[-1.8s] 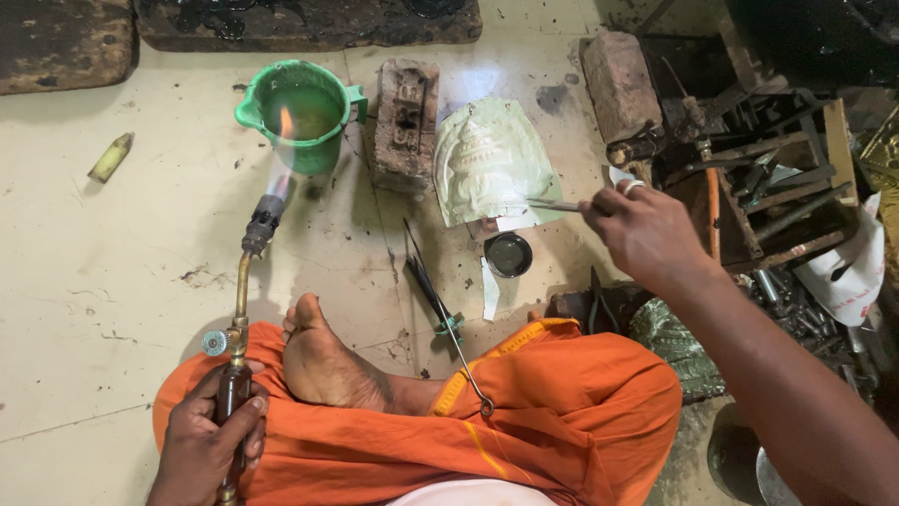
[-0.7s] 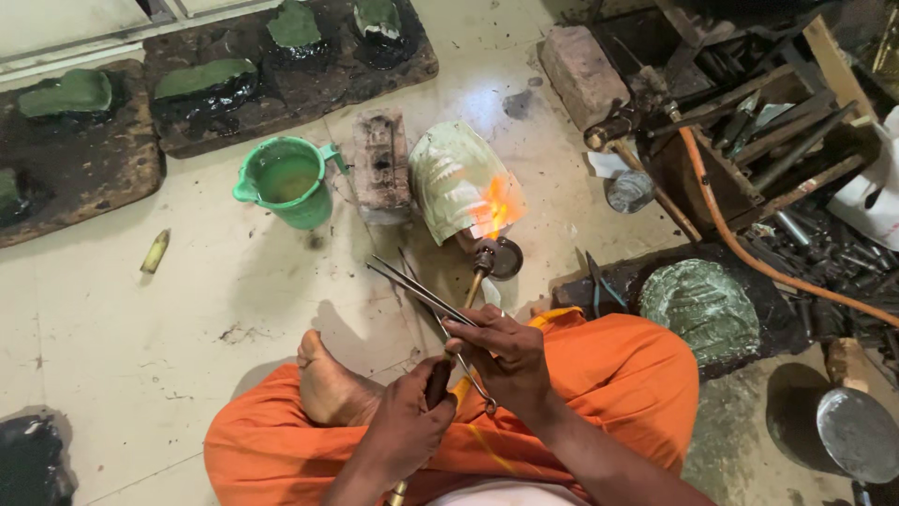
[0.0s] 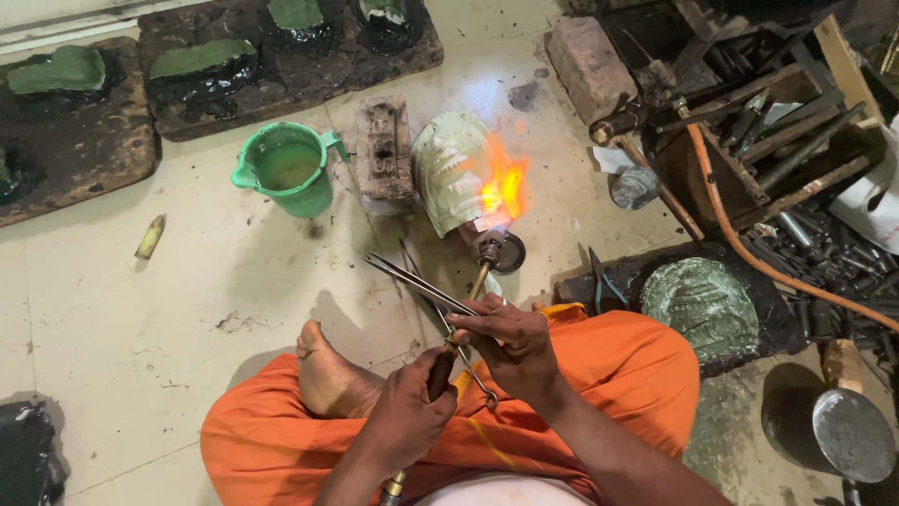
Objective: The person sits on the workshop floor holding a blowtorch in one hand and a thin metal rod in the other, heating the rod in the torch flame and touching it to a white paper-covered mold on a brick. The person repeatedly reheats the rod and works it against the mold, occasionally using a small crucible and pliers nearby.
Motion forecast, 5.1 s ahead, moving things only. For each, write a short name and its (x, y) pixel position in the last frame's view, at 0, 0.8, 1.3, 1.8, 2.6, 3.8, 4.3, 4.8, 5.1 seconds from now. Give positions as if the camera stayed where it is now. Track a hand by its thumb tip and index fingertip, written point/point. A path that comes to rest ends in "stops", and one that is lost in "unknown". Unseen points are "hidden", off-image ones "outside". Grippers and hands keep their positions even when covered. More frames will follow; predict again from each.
brass blowtorch: (454, 339) (458, 342) (454, 342) (447, 341) (437, 341) (435, 336) stops
long metal tweezers: (424, 287) (429, 289) (577, 248) (603, 272) (590, 241) stops
thin metal rod with looped end: (442, 320) (442, 320) (442, 320) (442, 320) (489, 322) (546, 286) stops
left hand: (450, 388)/(449, 368) (450, 394)/(449, 368) (445, 397)/(444, 371) (441, 395)/(439, 373) (432, 395)/(434, 378) (430, 387)/(432, 370) (429, 386)/(433, 369) (431, 382)/(434, 363) (432, 382)/(435, 362)
right hand: (458, 337)/(453, 314) (455, 350)/(454, 317) (589, 297)/(590, 288) (605, 296)/(619, 294) (545, 374)/(532, 348) (619, 361)/(610, 330) (617, 361)/(613, 334) (615, 365)/(610, 337) (613, 368)/(610, 340)

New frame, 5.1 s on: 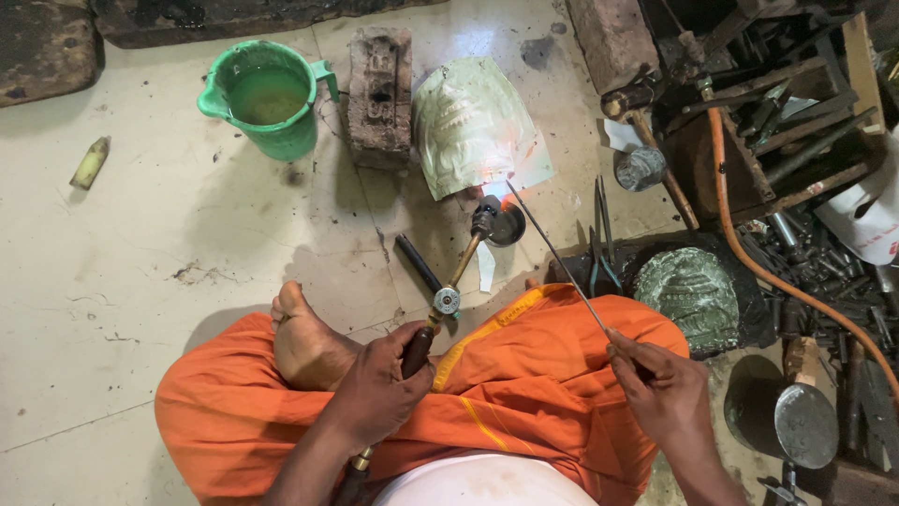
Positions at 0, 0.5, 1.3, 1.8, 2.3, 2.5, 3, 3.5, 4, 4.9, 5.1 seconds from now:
brass blowtorch: (440, 308) (441, 308) (442, 308) (443, 307) (442, 308) (442, 308) (411, 289) (446, 308) stops
left hand: (431, 363)/(434, 340) (432, 363)/(435, 344) (433, 367)/(438, 346) (433, 366)/(437, 346) (433, 365)/(436, 346) (435, 364)/(439, 343) (417, 351)/(423, 319) (435, 367)/(443, 344) stops

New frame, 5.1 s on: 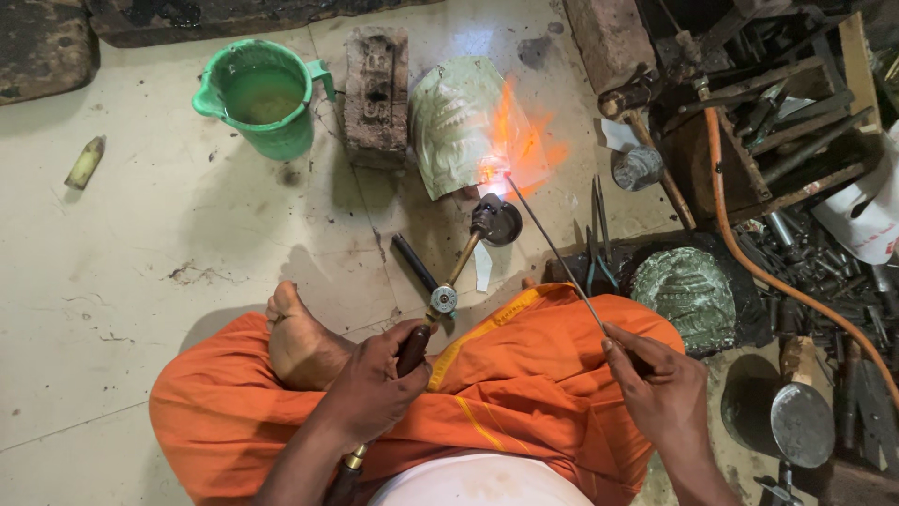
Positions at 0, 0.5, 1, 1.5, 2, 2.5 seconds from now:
brass blowtorch: (437, 306) (446, 318) (434, 319) (439, 318) (436, 316) (374, 293)
left hand: (427, 365)/(435, 346) (433, 378)/(436, 348) (425, 377)/(428, 356) (427, 379)/(430, 352) (428, 377)/(432, 353) (390, 360)/(394, 321)

